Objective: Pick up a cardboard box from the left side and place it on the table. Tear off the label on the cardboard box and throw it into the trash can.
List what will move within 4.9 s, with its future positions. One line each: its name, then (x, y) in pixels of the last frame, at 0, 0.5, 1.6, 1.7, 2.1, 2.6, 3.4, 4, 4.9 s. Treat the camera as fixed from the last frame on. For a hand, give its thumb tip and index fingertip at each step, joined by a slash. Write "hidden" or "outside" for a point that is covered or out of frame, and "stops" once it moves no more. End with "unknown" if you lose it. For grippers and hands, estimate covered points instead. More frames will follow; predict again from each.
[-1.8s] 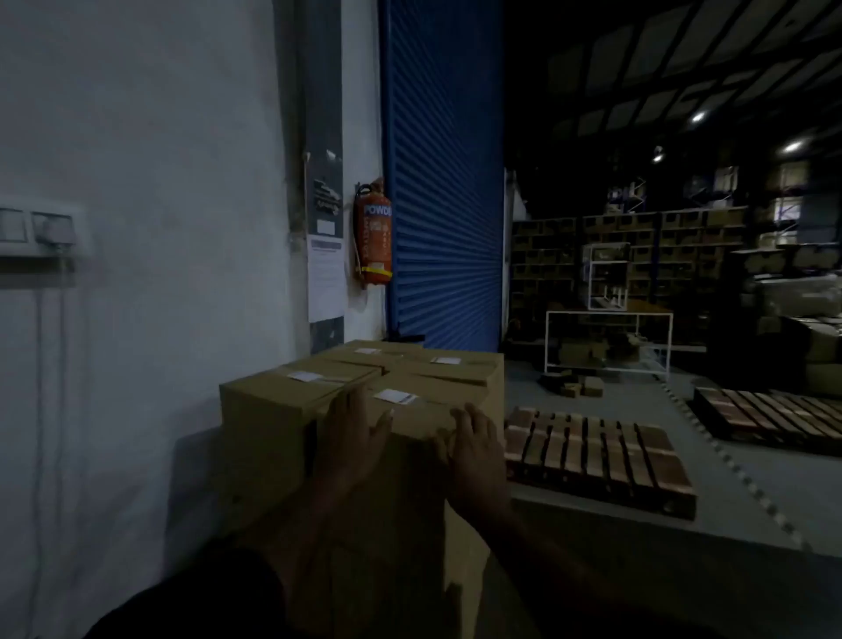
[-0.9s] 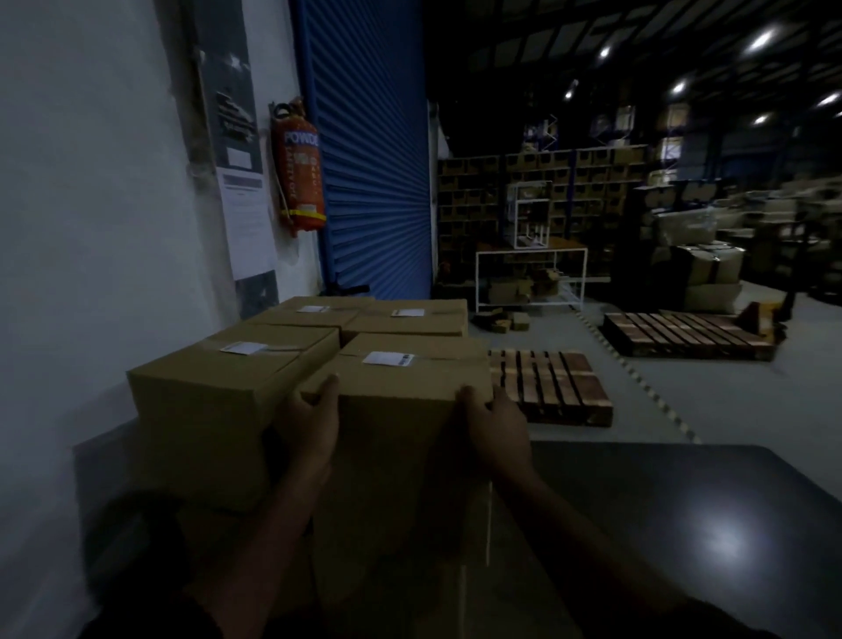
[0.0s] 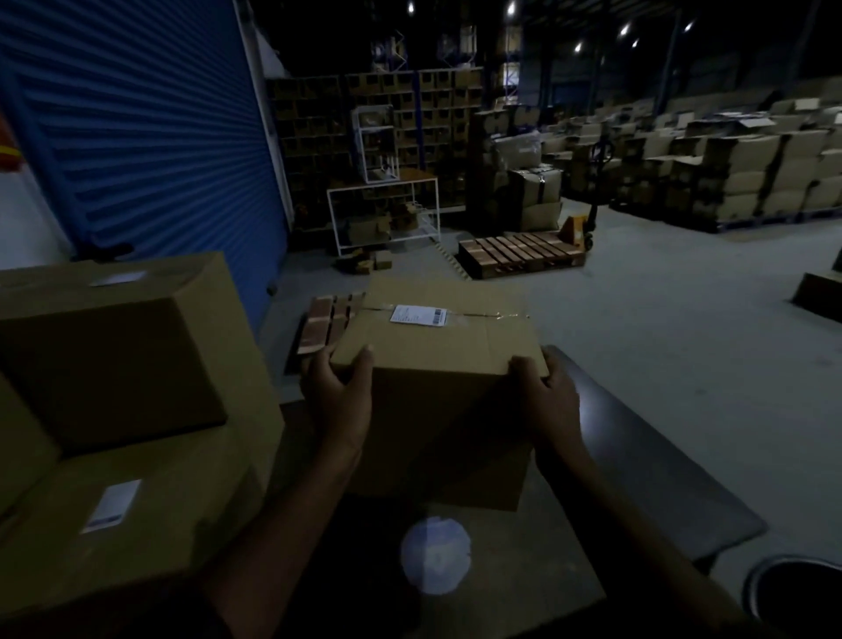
cardboard box: (441, 389) (488, 438) (491, 417) (492, 418) (492, 418) (492, 416) (481, 417) stops
white barcode label: (418, 315) (464, 391) (472, 402) (472, 402) (472, 402) (472, 399) (479, 405) stops
left hand: (363, 340)/(333, 337) (437, 427)/(411, 415) (471, 399)/(447, 375) (470, 399)/(446, 376) (470, 400)/(446, 375) (466, 376)/(435, 357) (477, 391)/(442, 366) (477, 393)/(445, 369) (445, 380)/(434, 369)
right hand: (523, 351)/(521, 341) (550, 408)/(547, 395) (492, 406)/(491, 399) (492, 407)/(494, 393) (493, 408)/(492, 400) (507, 422)/(507, 402) (492, 388)/(493, 392) (485, 392)/(482, 385) (507, 413)/(512, 400)

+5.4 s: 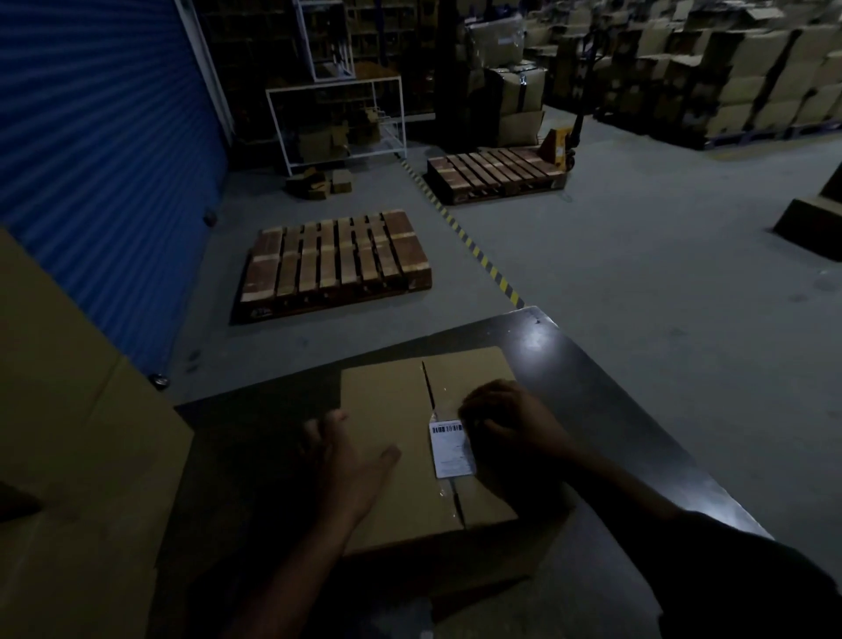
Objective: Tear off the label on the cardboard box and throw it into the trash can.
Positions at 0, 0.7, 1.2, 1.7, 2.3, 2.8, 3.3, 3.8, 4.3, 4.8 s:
left hand: (397, 442)/(347, 405) (408, 398)/(378, 372) (398, 416)/(335, 383) (449, 415)/(393, 374) (444, 410)/(387, 373) (412, 424)/(345, 387) (442, 420)/(363, 376) (440, 419)/(370, 380) stops
right hand: (475, 411)/(465, 404) (482, 458)/(486, 441) (490, 421)/(483, 402) (454, 424)/(452, 411) (474, 418)/(473, 413) (477, 437)/(469, 406) (459, 433)/(455, 409) (447, 423)/(444, 410) (453, 419)/(455, 410) (467, 419)/(475, 407)

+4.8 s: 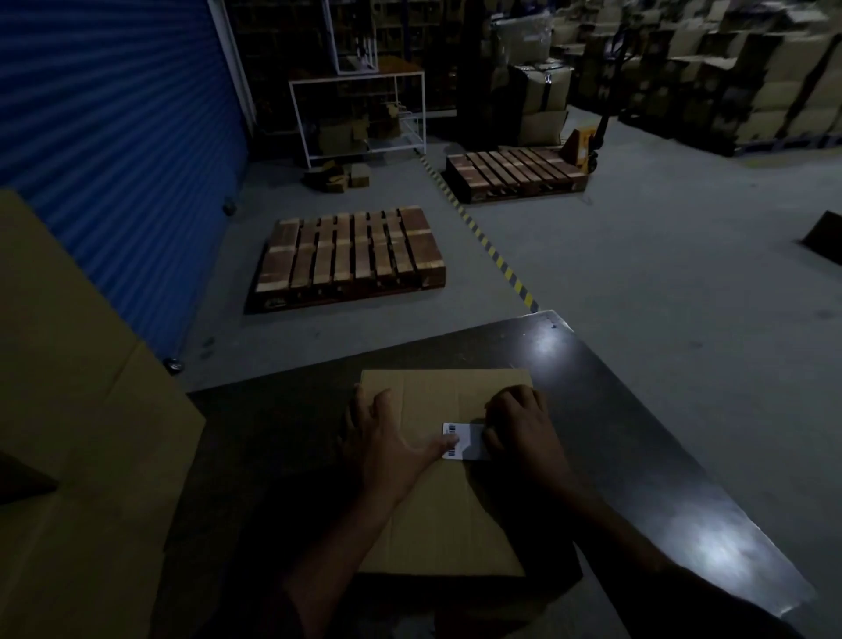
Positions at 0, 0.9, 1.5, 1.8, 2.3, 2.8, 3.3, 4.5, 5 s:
cardboard box: (453, 482) (438, 497) stops
white barcode label: (466, 441) (455, 443) (457, 444) (457, 444) (457, 444) (456, 444) (458, 442) (457, 436) (501, 419)
left hand: (454, 426)/(385, 380) (416, 449)/(355, 387) (450, 421)/(423, 398) (451, 421)/(422, 398) (448, 422)/(423, 398) (450, 418)/(423, 395) (446, 416)/(423, 403) (427, 412)/(423, 406) (390, 389)/(400, 391)
right hand: (480, 424)/(489, 412) (478, 424)/(470, 404) (475, 413)/(477, 406) (476, 409)/(481, 402) (480, 435)/(483, 416) (479, 426)/(476, 407) (469, 412)/(472, 401) (487, 400)/(472, 431) (531, 414)/(519, 418)

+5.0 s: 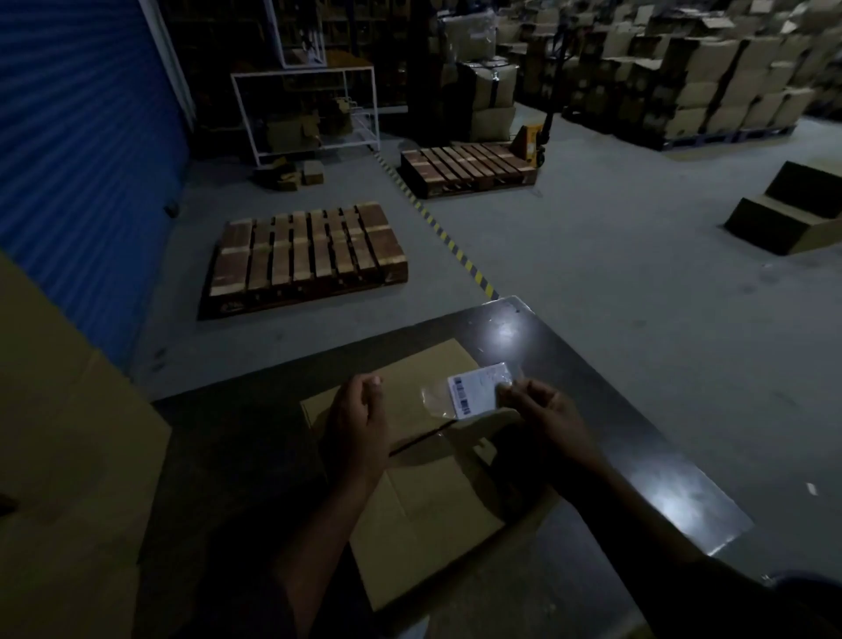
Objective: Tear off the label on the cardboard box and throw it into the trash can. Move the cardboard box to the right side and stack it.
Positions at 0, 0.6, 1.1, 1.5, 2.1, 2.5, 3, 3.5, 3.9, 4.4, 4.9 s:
cardboard box: (424, 474) (424, 480) (424, 480) (424, 480) (424, 480) (424, 480) (424, 480) (429, 466) (451, 437) (491, 382) (518, 308)
white barcode label: (480, 391) (725, 588) outside outside hidden hidden hidden hidden hidden hidden hidden
left hand: (371, 374)/(380, 375) (644, 501)/(642, 477) outside outside (725, 546)/(705, 510) (494, 435)/(478, 414) (405, 447)/(401, 426) (382, 408)/(350, 381) (388, 379)/(367, 376) (446, 351)/(425, 352) (500, 290)/(474, 275)
right hand: (507, 384)/(496, 389) (768, 612)/(765, 617) outside outside (726, 559)/(726, 559) (519, 445)/(515, 438) (422, 465)/(416, 425) (504, 447)/(519, 428) (525, 412)/(555, 396) (581, 373)/(585, 354) (589, 268)/(589, 264)

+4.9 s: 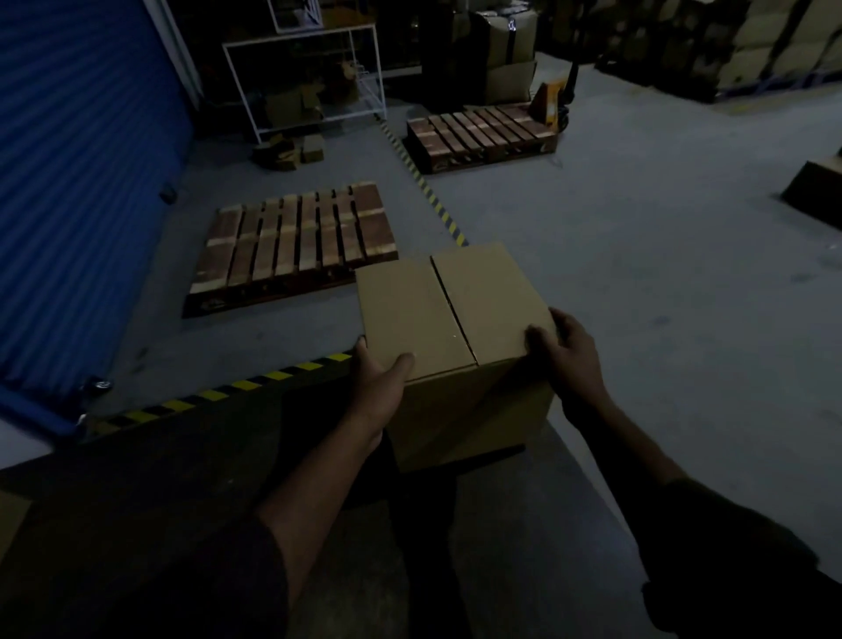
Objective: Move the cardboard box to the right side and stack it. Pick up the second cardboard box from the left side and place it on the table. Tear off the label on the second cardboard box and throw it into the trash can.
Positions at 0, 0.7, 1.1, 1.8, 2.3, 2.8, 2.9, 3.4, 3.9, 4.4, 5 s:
left hand: (406, 349)/(377, 324) (382, 358)/(341, 325) (134, 433)/(76, 400) unknown
right hand: (531, 320)/(541, 307) (418, 379)/(418, 352) (174, 456)/(163, 427) outside outside outside outside unknown

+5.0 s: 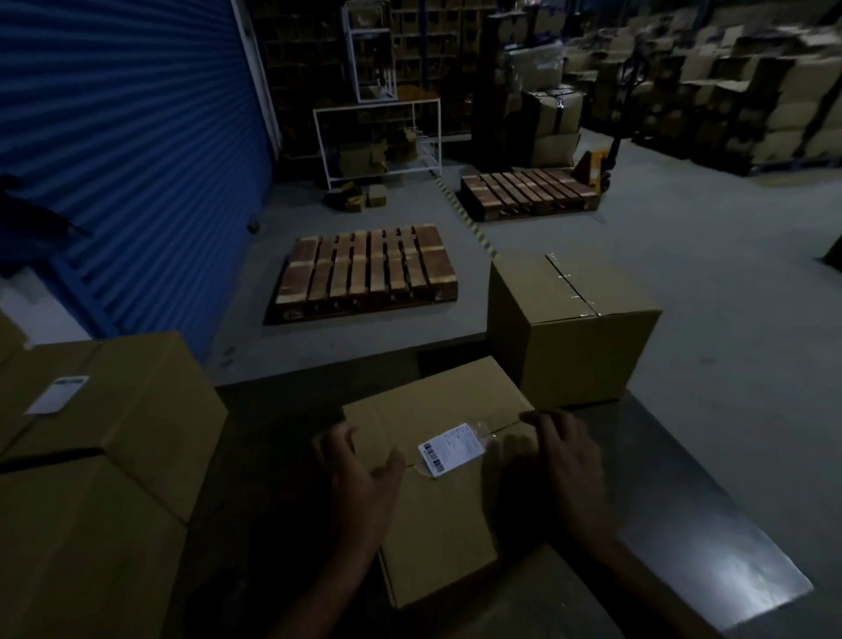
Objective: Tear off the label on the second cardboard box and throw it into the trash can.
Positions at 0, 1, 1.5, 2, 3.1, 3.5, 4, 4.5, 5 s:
cardboard box: (447, 481) (455, 487) (455, 487) (455, 487) (465, 483) (458, 506) stops
left hand: (399, 445)/(360, 420) (445, 464)/(430, 407) (445, 465)/(430, 408) (445, 463)/(428, 407) (436, 432)/(403, 382) (427, 470)/(360, 406) (450, 504)/(408, 402) (452, 501)/(408, 404) (448, 493)/(383, 409)
right hand: (508, 469)/(521, 415) (470, 442)/(469, 424) (474, 444)/(474, 436) (475, 441)/(473, 432) (493, 479)/(497, 461) (497, 452)/(494, 440) (471, 457)/(474, 450) (477, 454)/(480, 449) (500, 500)/(512, 471)

